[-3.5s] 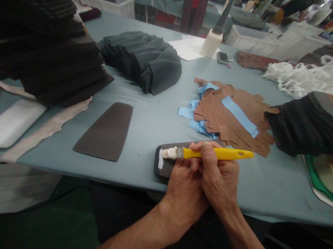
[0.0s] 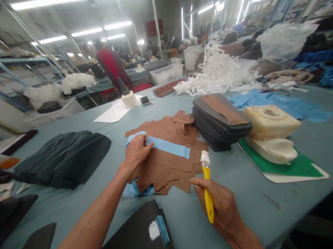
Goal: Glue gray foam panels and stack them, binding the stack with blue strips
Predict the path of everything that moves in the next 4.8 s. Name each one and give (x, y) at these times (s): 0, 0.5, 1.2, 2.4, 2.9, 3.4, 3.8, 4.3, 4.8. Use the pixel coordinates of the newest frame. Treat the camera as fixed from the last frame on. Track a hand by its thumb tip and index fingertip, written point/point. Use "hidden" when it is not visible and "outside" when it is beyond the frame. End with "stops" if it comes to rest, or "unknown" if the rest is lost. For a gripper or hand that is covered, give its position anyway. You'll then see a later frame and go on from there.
yellow-handled glue brush: (207, 185) (206, 184) (206, 182) outside outside hidden outside outside outside
blue fabric strip: (168, 147) (168, 147) hidden (135, 202) outside outside outside outside outside
right hand: (197, 186)/(192, 184) (196, 184)/(193, 184) (196, 184)/(193, 184) (76, 232)/(123, 207) unknown

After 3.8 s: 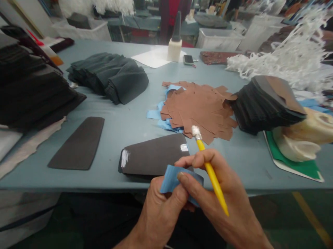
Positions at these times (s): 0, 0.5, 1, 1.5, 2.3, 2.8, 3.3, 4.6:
yellow-handled glue brush: (209, 168) (156, 159) (136, 144) stops
blue fabric strip: (176, 180) (134, 182) (134, 168) (134, 165) (135, 164) (133, 164) stops
left hand: (194, 175)/(193, 201) (146, 174)/(163, 199) (142, 189)/(146, 178) (138, 186)/(142, 176) (138, 185)/(142, 176) (132, 187)/(135, 179) (124, 173)/(125, 165) (110, 166)/(109, 155)
right hand: (181, 172)/(193, 172) (134, 168)/(147, 165) (125, 155)/(132, 150) (125, 156)/(132, 151) (128, 154)/(133, 150) (128, 154)/(131, 150) stops

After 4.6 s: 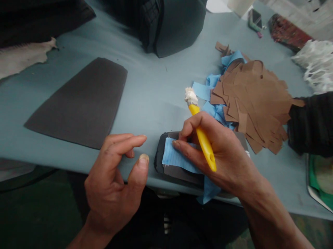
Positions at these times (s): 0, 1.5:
blue fabric strip: (188, 163) (194, 168)
left hand: (141, 155)/(146, 139) (162, 148)/(167, 142)

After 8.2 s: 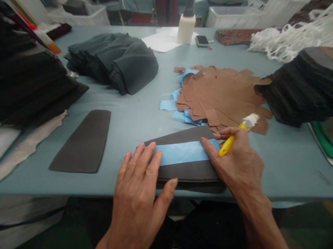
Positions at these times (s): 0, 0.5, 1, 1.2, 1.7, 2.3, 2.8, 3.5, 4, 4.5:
yellow-handled glue brush: (238, 136) (239, 136) (236, 136) (237, 136) (237, 136) (268, 133) (212, 105) (291, 99) (286, 122) (241, 100)
left hand: (168, 175)/(161, 153) (197, 182)/(177, 149) (197, 177)/(185, 146) (197, 177)/(185, 146) (196, 176)/(184, 146) (203, 183)/(185, 147) (201, 182)/(185, 147) (204, 182)/(184, 147) (206, 188)/(186, 146) (203, 189)/(186, 147)
right hand: (204, 139)/(220, 136) (204, 139)/(220, 136) (205, 136)/(218, 134) (211, 136)/(219, 132) (222, 137)/(222, 133) (238, 127)/(246, 132) (192, 114)/(195, 109) (251, 111)/(257, 103) (258, 122)/(260, 122) (223, 108)/(226, 105)

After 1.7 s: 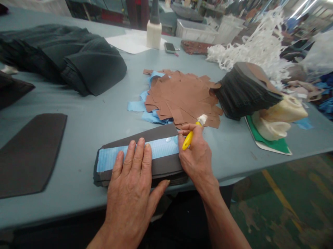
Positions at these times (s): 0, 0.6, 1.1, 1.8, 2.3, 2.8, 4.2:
yellow-handled glue brush: (194, 132) (208, 127) (170, 106) (223, 100) (220, 118) (192, 102) (248, 152)
left hand: (162, 173)/(148, 146) (166, 179)/(149, 147) (164, 178)/(149, 147) (166, 177)/(148, 147) (168, 182)/(149, 146) (167, 185)/(150, 147) (171, 186)/(153, 147)
right hand: (182, 135)/(183, 131) (189, 124)/(196, 128) (153, 115)/(156, 110) (201, 110)/(205, 104) (203, 119)/(206, 119) (180, 109)/(182, 106) (256, 182)/(240, 155)

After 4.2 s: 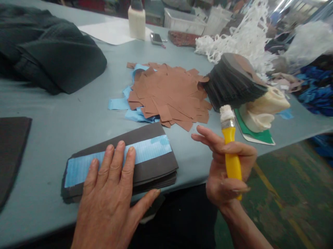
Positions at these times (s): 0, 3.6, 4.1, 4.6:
yellow-handled glue brush: (232, 152) hidden (190, 160) (190, 167)
left hand: (154, 193)/(133, 151) (3, 215)/outside (97, 218)/(70, 144) (118, 196)/(109, 139)

